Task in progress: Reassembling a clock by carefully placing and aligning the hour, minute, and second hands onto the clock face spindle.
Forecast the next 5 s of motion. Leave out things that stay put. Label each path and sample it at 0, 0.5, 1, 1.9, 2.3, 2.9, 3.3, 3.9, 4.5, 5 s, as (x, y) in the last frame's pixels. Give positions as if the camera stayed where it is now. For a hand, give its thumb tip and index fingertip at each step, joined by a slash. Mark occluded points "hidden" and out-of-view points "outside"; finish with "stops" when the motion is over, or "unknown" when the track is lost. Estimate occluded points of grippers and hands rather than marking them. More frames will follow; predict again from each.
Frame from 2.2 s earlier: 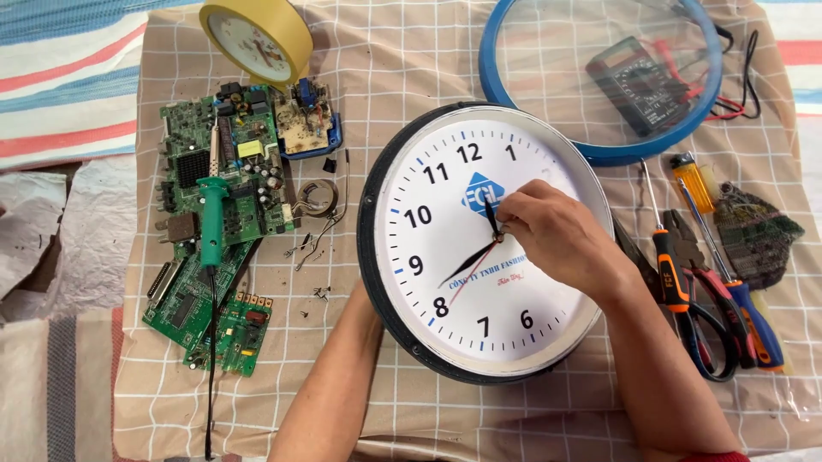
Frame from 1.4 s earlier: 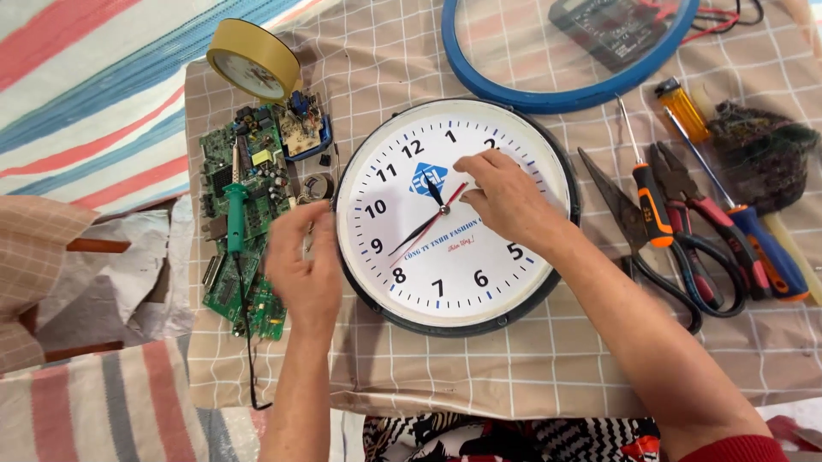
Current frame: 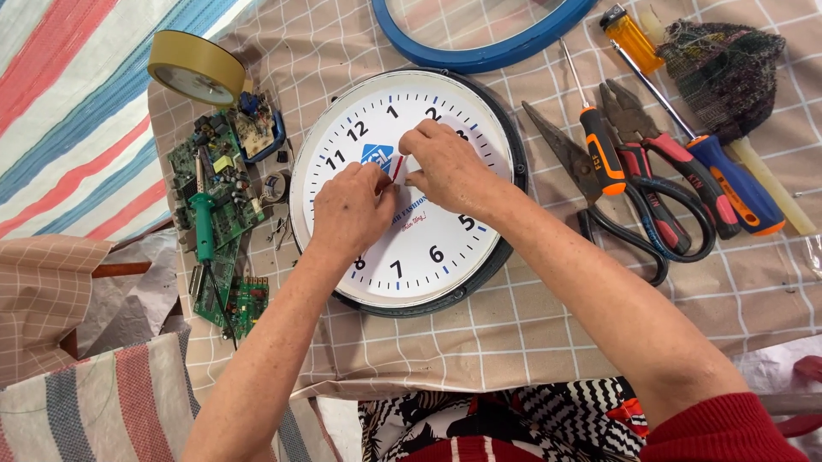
short black hour hand: hidden (399, 214) (398, 214) (402, 200) (402, 199) (400, 200) (406, 194) (409, 190) (399, 188) (400, 187)
long black minute hand: (390, 225) (402, 230) (426, 184) (415, 155) (417, 181) (419, 219) (424, 201) (435, 187) (408, 186) (410, 185)
thin red second hand: (396, 172) (415, 222) (420, 175) (412, 178) (408, 178) (416, 222) (424, 190) (427, 178) (401, 183) (364, 187)
left hand: (386, 187)/(384, 183) (385, 192)/(392, 184) (386, 181)/(381, 183) (380, 189)/(401, 170) (385, 184)/(381, 181) (386, 189)/(388, 182) (388, 179)/(382, 176) (386, 184)/(378, 182) (360, 200)/(361, 189) (365, 213)/(377, 187)
right hand: (414, 176)/(404, 154) (420, 211)/(406, 166) (435, 159)/(417, 150) (413, 217)/(404, 108) (414, 216)/(398, 113) (414, 213)/(399, 127) (435, 194)/(420, 127) (451, 155)/(433, 145) (414, 148)/(398, 151) (419, 170)/(390, 176)

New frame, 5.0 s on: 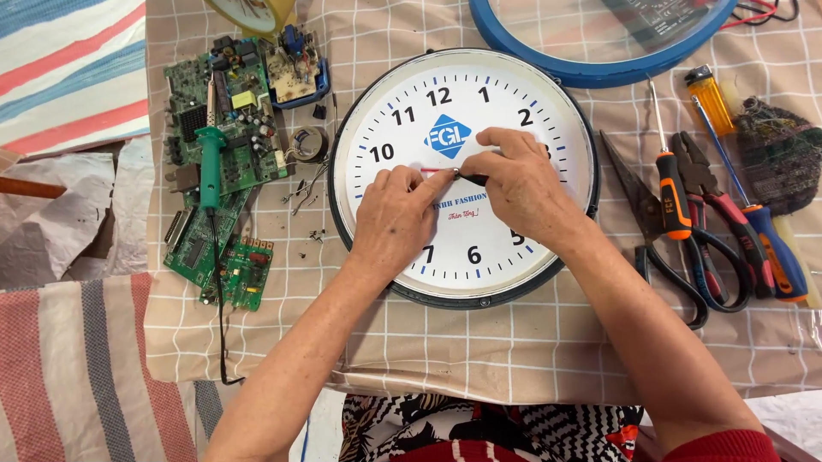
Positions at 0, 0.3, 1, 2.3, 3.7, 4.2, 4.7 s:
short black hour hand: (475, 180) (475, 180) hidden hidden (458, 151) (475, 168) (431, 160)
long black minute hand: (479, 180) (479, 182) hidden hidden (466, 139) (475, 138) (483, 137)
thin red second hand: (434, 169) (434, 172) (435, 177) (444, 174) (486, 138) stops
left hand: (425, 198)/(449, 174) (424, 198)/(445, 174) (444, 205)/(425, 163) (442, 205)/(424, 165) (441, 204)/(439, 169) (445, 203)/(444, 175) (442, 205)/(441, 179)
right hand: (496, 167)/(465, 166) (493, 168)/(465, 172) (466, 171)/(464, 170) (448, 169)/(458, 174) (480, 180)/(467, 185) (506, 190)/(464, 183) (518, 189)/(468, 177)

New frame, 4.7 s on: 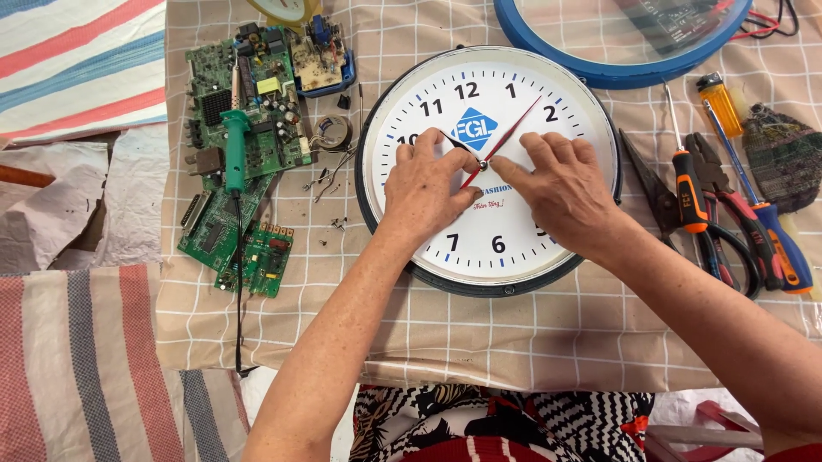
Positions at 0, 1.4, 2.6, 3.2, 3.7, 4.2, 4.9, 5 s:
short black hour hand: (464, 149) (465, 143) (471, 147) (504, 152) (501, 143) stops
long black minute hand: (512, 130) (458, 133) (463, 138) (517, 141) (521, 145) (499, 142) (467, 138) (467, 138)
thin red second hand: (510, 132) (510, 132) (510, 132) (517, 138) (517, 138) (540, 126) (502, 130) (502, 130)
left hand: (472, 194)/(471, 169) (474, 192)/(475, 162) (474, 192)/(475, 165) (476, 191)/(477, 160) (476, 191)/(474, 154) (476, 192)/(464, 150) (479, 208)/(468, 153) (478, 210)/(469, 154)
right hand: (544, 181)/(495, 168) (537, 188)/(493, 175) (543, 183)/(498, 164) (533, 191)/(493, 175) (521, 185)/(497, 177) (480, 157)/(495, 171) (497, 184)/(501, 162) (497, 195)/(505, 166)

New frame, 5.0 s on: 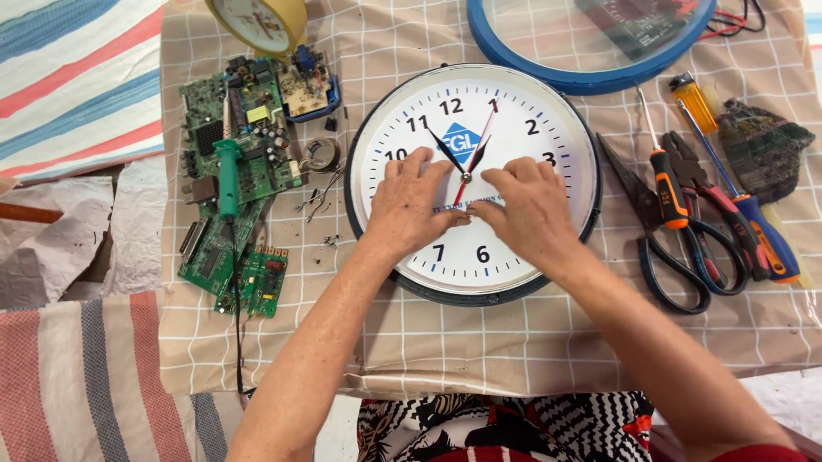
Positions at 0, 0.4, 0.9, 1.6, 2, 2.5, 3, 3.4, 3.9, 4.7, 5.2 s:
long black minute hand: (446, 151) (442, 137) hidden hidden (454, 219) (462, 212) (462, 212) (469, 212) (485, 202) (505, 177) (507, 167)
thin red second hand: (480, 142) (485, 138) (487, 134) (481, 172) (432, 223) (433, 210) (445, 206) (480, 199) (500, 194) (507, 161) (504, 145)
left hand: (461, 220)/(449, 166) (458, 174)/(471, 172) (464, 177)/(471, 173) (468, 167)/(458, 175) (471, 168)/(458, 169) (461, 167)/(462, 161) (460, 176)/(478, 175) (473, 179)/(463, 172) stops
right hand: (480, 204)/(486, 176) (485, 210)/(485, 182) (486, 212)/(491, 177) (480, 223)/(498, 164) (479, 220)/(502, 157) (480, 217)/(502, 163) (481, 217)/(502, 162) (481, 225)/(502, 156) (506, 236)/(503, 154) (515, 198)/(532, 128) (486, 217)/(486, 185)

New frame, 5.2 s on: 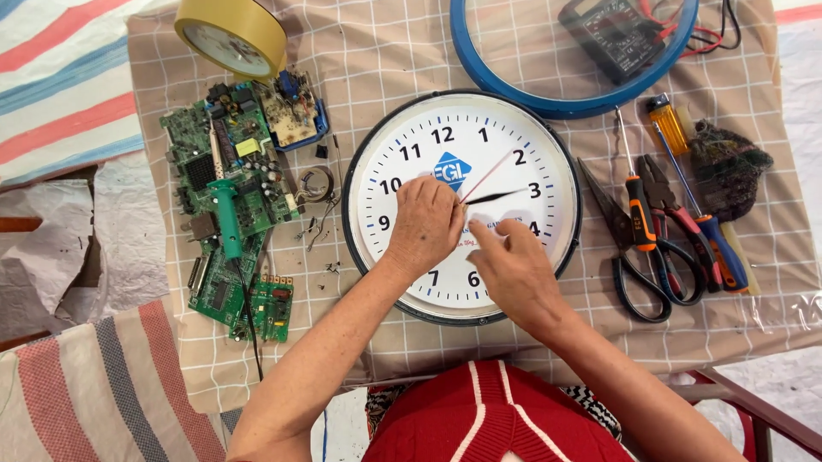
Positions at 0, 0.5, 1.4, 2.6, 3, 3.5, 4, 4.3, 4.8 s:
short black hour hand: hidden (453, 224) (466, 231) (468, 227) (468, 227) (475, 223) (483, 202) (485, 196) (474, 201)
long black minute hand: (492, 196) (495, 198) (494, 190) (481, 172) (474, 164) (463, 200) (453, 234) (447, 254) (448, 237)
thin red second hand: (488, 173) (486, 170) (476, 214) (472, 190) (443, 234) (474, 223) (484, 203) (480, 182) (474, 200)
left hand: (458, 205)/(451, 206) (455, 205)/(464, 203) (462, 208)/(453, 203) (460, 201)/(450, 204) (455, 199)/(471, 195) (460, 204)/(452, 203) (468, 204)/(455, 207) (463, 203)/(456, 196) (452, 249)/(438, 186)
right hand: (474, 249)/(473, 220) (471, 247)/(464, 218) (485, 253)/(482, 209) (479, 256)/(487, 188) (480, 253)/(477, 214) (481, 250)/(480, 209) (483, 258)/(492, 190) (483, 247)/(505, 170) (477, 207)/(483, 209)

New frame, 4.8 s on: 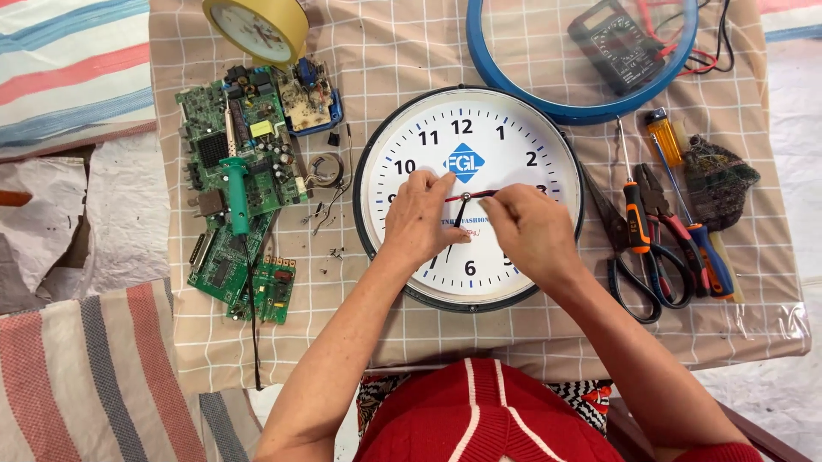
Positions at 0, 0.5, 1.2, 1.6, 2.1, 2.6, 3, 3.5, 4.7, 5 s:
short black hour hand: (484, 194) (467, 185) (445, 175) (440, 181) (436, 180) (443, 205) (439, 207) (441, 208) (441, 208) (451, 222)
long black minute hand: (456, 228) (462, 233) (447, 201) (438, 182) (434, 179) (426, 194) (421, 198) (425, 197) (437, 212) (449, 229)
thin red second hand: (484, 194) (463, 188) (436, 181) (429, 199) (429, 198) (437, 196) (441, 202) (444, 213) stops
left hand: (460, 240)/(450, 178) (430, 216)/(444, 182) (427, 224)/(424, 176) (380, 207)/(349, 175) (382, 223)/(352, 198) stops
right hand: (487, 201)/(491, 203) (464, 193)/(476, 208) (481, 189)/(462, 187) (473, 187)/(457, 184) (458, 183)/(468, 197) (481, 184)/(466, 181) (452, 184)/(472, 199) (472, 185)/(458, 186) (465, 188)/(454, 192) (453, 179)/(469, 192)

